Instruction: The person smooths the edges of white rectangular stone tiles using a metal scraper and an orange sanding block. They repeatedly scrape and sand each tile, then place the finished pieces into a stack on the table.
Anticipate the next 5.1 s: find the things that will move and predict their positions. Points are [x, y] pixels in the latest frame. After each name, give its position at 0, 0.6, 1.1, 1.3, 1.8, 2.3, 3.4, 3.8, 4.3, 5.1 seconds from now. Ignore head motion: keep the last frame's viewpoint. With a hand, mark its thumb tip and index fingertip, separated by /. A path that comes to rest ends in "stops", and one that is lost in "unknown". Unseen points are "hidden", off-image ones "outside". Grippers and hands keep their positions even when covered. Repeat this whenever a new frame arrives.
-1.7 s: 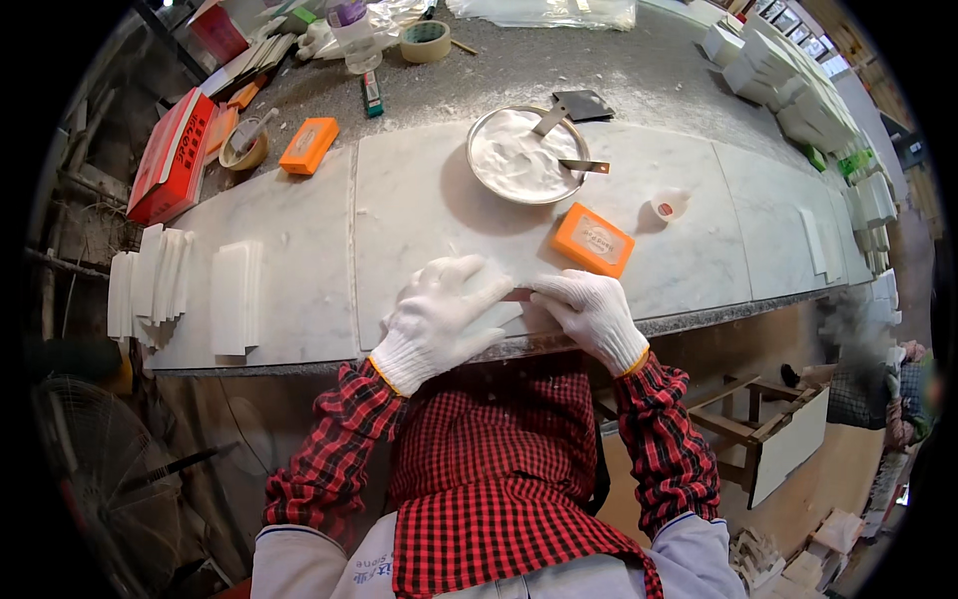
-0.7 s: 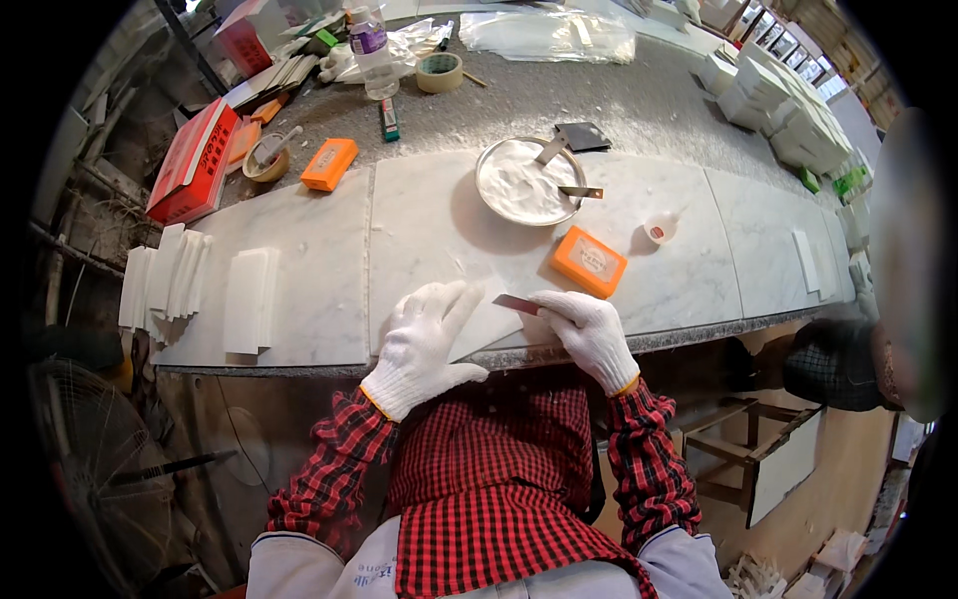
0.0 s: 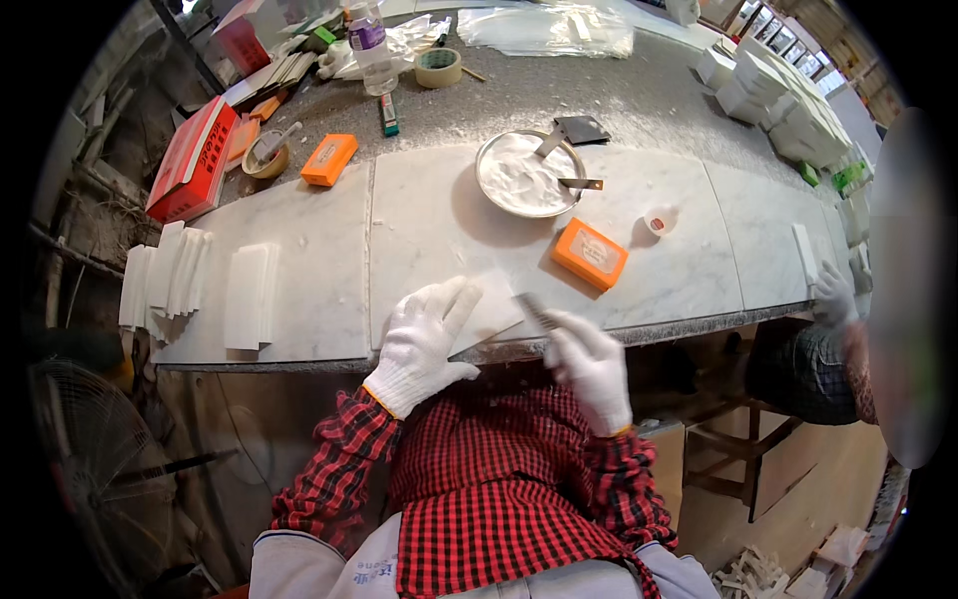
white rectangular stone tile: [476, 311] [452, 300] [448, 307] [446, 308] [460, 310] [454, 318] [470, 311] [488, 336] [505, 342] [507, 340]
metal scraper blade: [537, 314] [498, 286] [481, 281] [480, 285] [525, 301] [501, 308] [605, 272] [611, 257] [592, 284] [543, 273]
left hand: [472, 361]/[474, 285] [436, 322]/[454, 289] [445, 324]/[462, 300] [440, 325]/[458, 299] [426, 313]/[452, 302] [427, 318]/[451, 306] [477, 304]/[482, 286] [500, 328]/[509, 304] [508, 328]/[518, 310] [506, 303]/[513, 302]
right hand: [559, 334]/[549, 315] [515, 311]/[501, 287] [499, 302]/[480, 284] [513, 304]/[490, 283] [547, 290]/[545, 294] [515, 296]/[528, 289] [607, 262]/[616, 284] [595, 281]/[612, 276] [607, 303]/[596, 287] [571, 299]/[568, 267]

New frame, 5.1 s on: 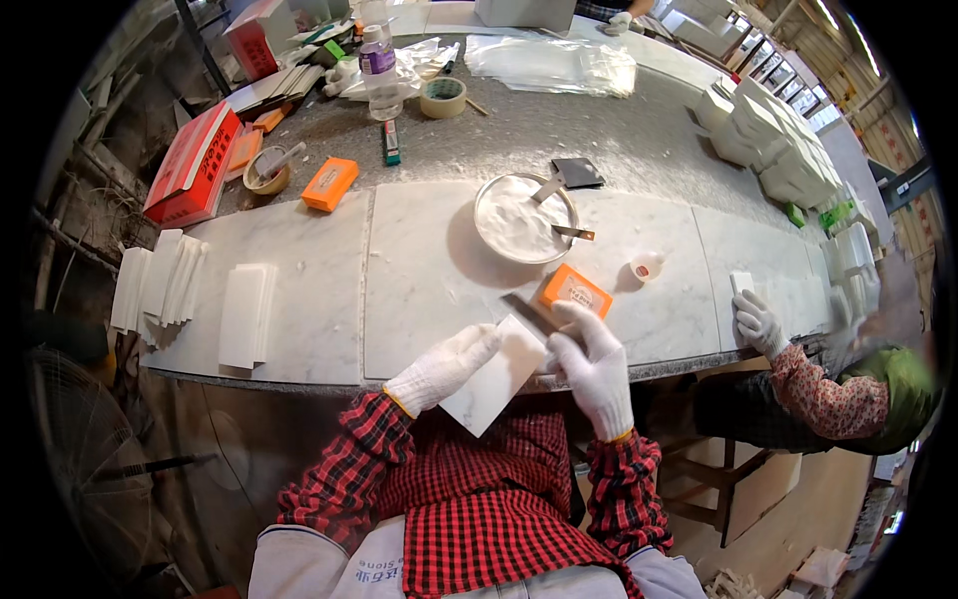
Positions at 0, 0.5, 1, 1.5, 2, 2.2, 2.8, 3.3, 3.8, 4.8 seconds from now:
white rectangular stone tile: [493, 374] [494, 374] [497, 372] [519, 392] [520, 399] stops
metal scraper blade: [531, 316] [561, 259] [532, 251] stops
metal scraper blade: [573, 232] [573, 232] [566, 230] [589, 317] [540, 358] [533, 359] [520, 351] [515, 347] [536, 361] [505, 346]
left hand: [494, 341]/[499, 337] [503, 359]/[497, 332] [515, 381]/[492, 331] [509, 389]/[478, 341] [510, 398]/[474, 349] [509, 398]/[474, 348] stops
right hand: [556, 341]/[554, 310] [587, 290]/[585, 265] [584, 228]/[594, 210] [609, 326]/[609, 320] [543, 377]/[549, 347] [538, 379]/[543, 349] [526, 373]/[529, 342] [523, 369]/[524, 341] [543, 380]/[544, 348] [517, 363]/[518, 334]

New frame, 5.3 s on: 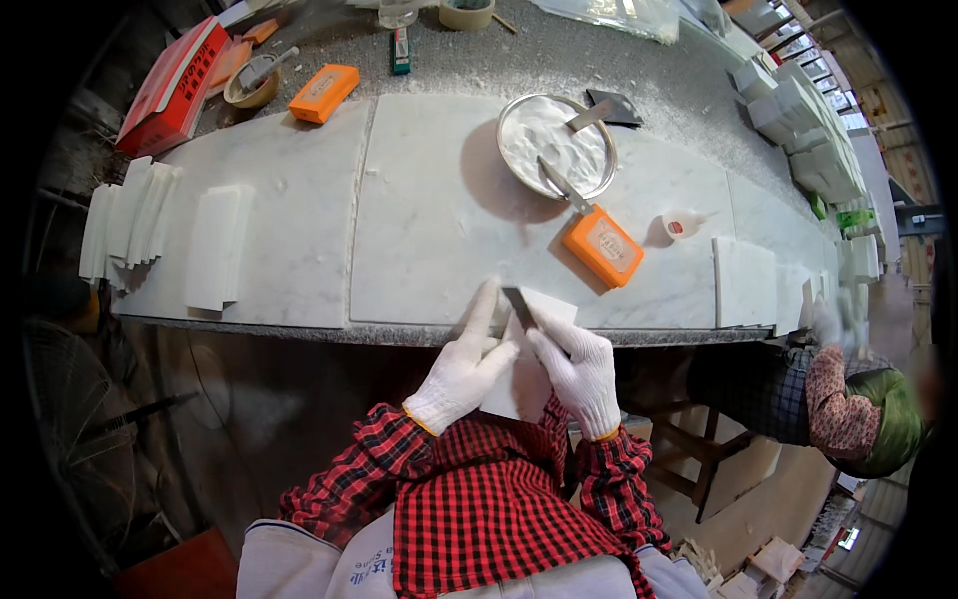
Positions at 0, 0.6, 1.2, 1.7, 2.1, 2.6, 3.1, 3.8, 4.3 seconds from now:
white rectangular stone tile: [525, 355] [523, 356] [495, 322] [520, 309] [517, 313] [511, 312] [500, 297] [490, 295] [489, 295]
metal scraper blade: [521, 311] [629, 271] [636, 295] [568, 293] [571, 295] [566, 308] [602, 295] [638, 207] [606, 182]
left hand: [509, 346]/[484, 283] [513, 346]/[483, 287] [500, 314]/[522, 283] [517, 312]/[546, 259] [508, 353]/[553, 280] [511, 352]/[549, 284] [546, 366]/[578, 349] [543, 377]/[581, 329] [536, 381]/[579, 329]
right hand: [533, 339]/[535, 308] [633, 302]/[630, 272] [639, 322]/[640, 293] [602, 300]/[589, 281] [601, 303]/[578, 284] [589, 323]/[577, 305] [613, 314]/[617, 287] [650, 224]/[653, 201] [607, 197]/[620, 181]

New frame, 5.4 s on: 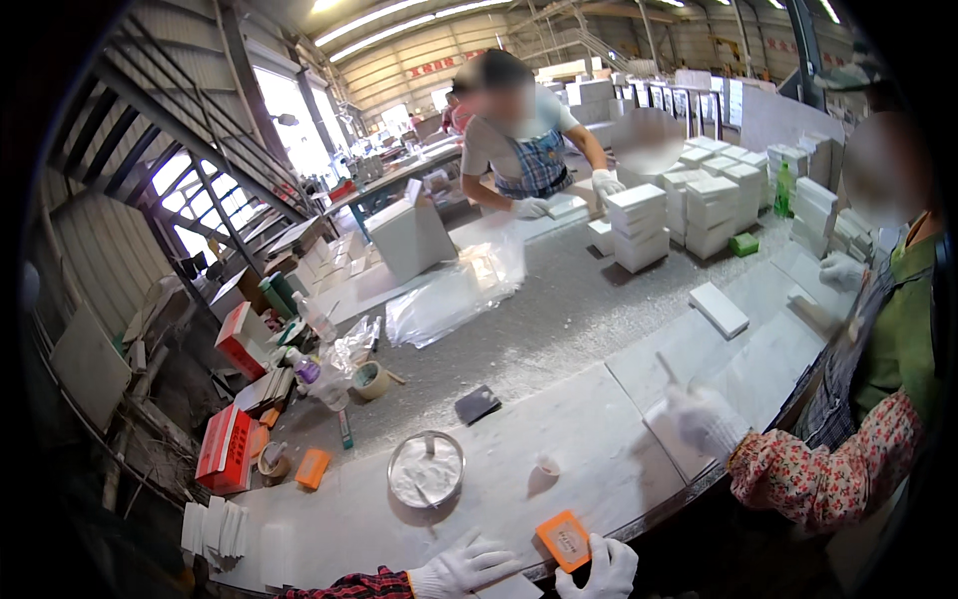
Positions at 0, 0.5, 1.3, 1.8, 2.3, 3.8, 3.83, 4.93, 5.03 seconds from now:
white rectangular stone tile: [506, 586] [510, 581] outside outside [473, 590] [522, 582] [522, 581] [493, 597] outside
orange sanding block: [566, 541] [552, 530] [586, 586] outside outside outside outside [562, 516] [568, 517]
left hand: [492, 594]/[520, 564] [509, 587]/[542, 569] [516, 587]/[550, 563] [513, 589]/[536, 564] [502, 589]/[537, 565] [528, 577]/[547, 542] [528, 577]/[547, 542] [503, 578]/[513, 547] [518, 576]/[530, 542]
right hand: [562, 568]/[596, 536] [547, 554]/[561, 517] [597, 590]/[595, 565] outside/[589, 580] outside/[575, 596] outside/[624, 582] outside/[620, 580] [529, 573]/[559, 524] outside/[524, 560]

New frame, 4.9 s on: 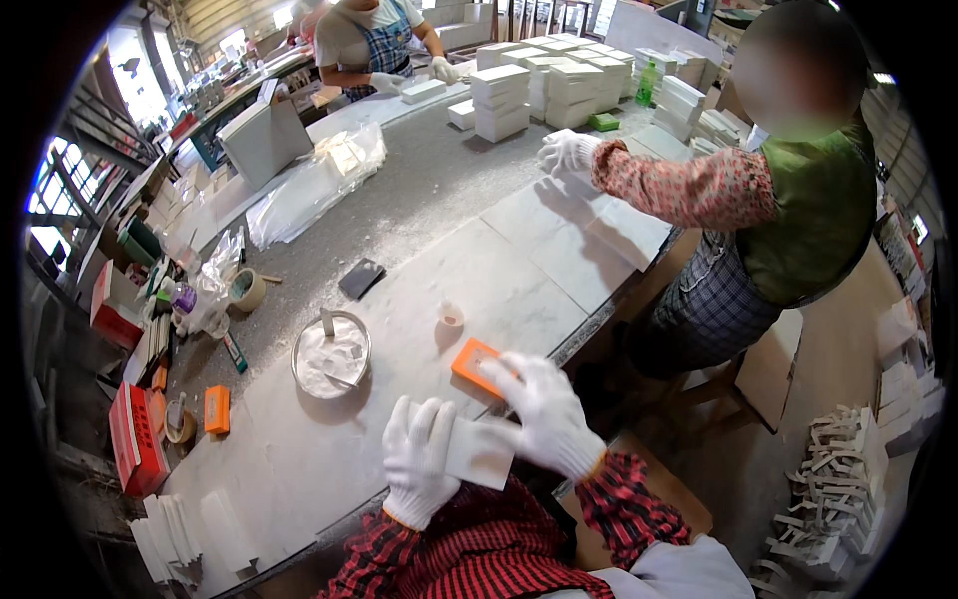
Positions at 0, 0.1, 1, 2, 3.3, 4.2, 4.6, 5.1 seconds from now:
white rectangular stone tile: [469, 449] [470, 450] [559, 414] [559, 269] [482, 324] [482, 324] [482, 324] hidden
white rectangular stone tile: [229, 529] [229, 529] [229, 529] [229, 529] [222, 519] [340, 511] [355, 495] [408, 483]
left hand: [451, 448]/[451, 406] [466, 439]/[467, 395] [568, 523]/[565, 467] [459, 535]/[458, 509] [248, 537]/[205, 530] [332, 530]/[331, 508] [378, 537]/[349, 508] [256, 538]/[224, 528]
right hand: [479, 426]/[490, 364] [477, 474]/[469, 414] [613, 397]/[551, 395] [558, 286]/[568, 266] [427, 527]/[414, 521] [367, 512]/[362, 504] [373, 537]/[369, 484] [444, 457]/[392, 488]

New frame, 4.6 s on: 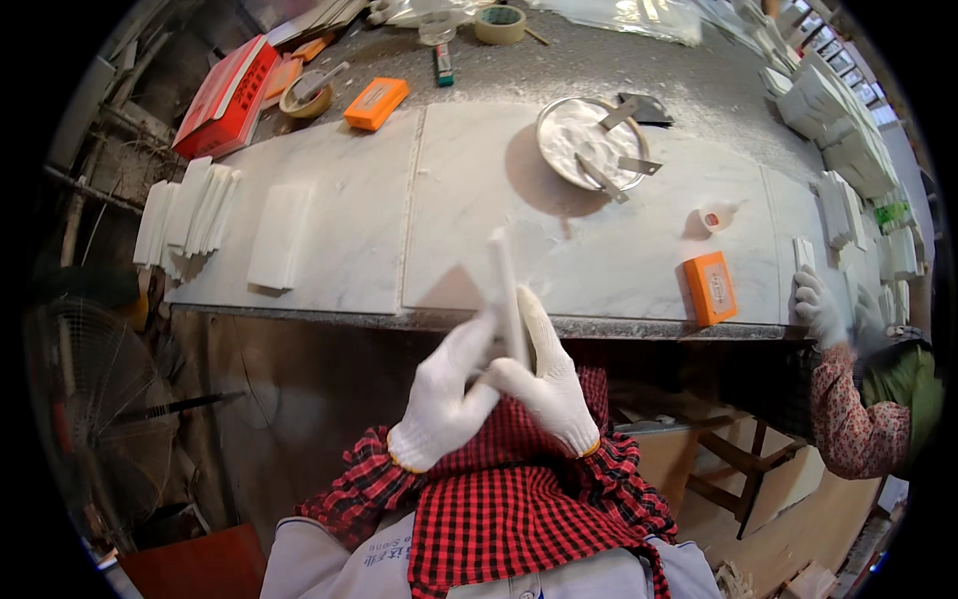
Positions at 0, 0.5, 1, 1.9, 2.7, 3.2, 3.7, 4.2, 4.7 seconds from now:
white rectangular stone tile: [507, 299] [574, 328] [556, 348] [528, 305] [518, 300] [506, 278] [504, 272] [497, 277] [507, 269]
metal scraper blade: [602, 178] [602, 178] [602, 178] [602, 178] [607, 178] [604, 183] [567, 243] [558, 257] [597, 219]
left hand: [499, 366]/[496, 312] [303, 266]/[272, 234] [500, 337]/[490, 278] [531, 305]/[523, 262] [532, 289]/[518, 253] [515, 276]/[501, 240] stops
right hand: [489, 361]/[518, 296] [633, 334]/[545, 320] [558, 391]/[504, 354] [587, 338]/[585, 325] [635, 194]/[631, 180] [630, 195]/[621, 191] [602, 252]/[590, 246] [588, 273]/[584, 256] [627, 242]/[626, 226]

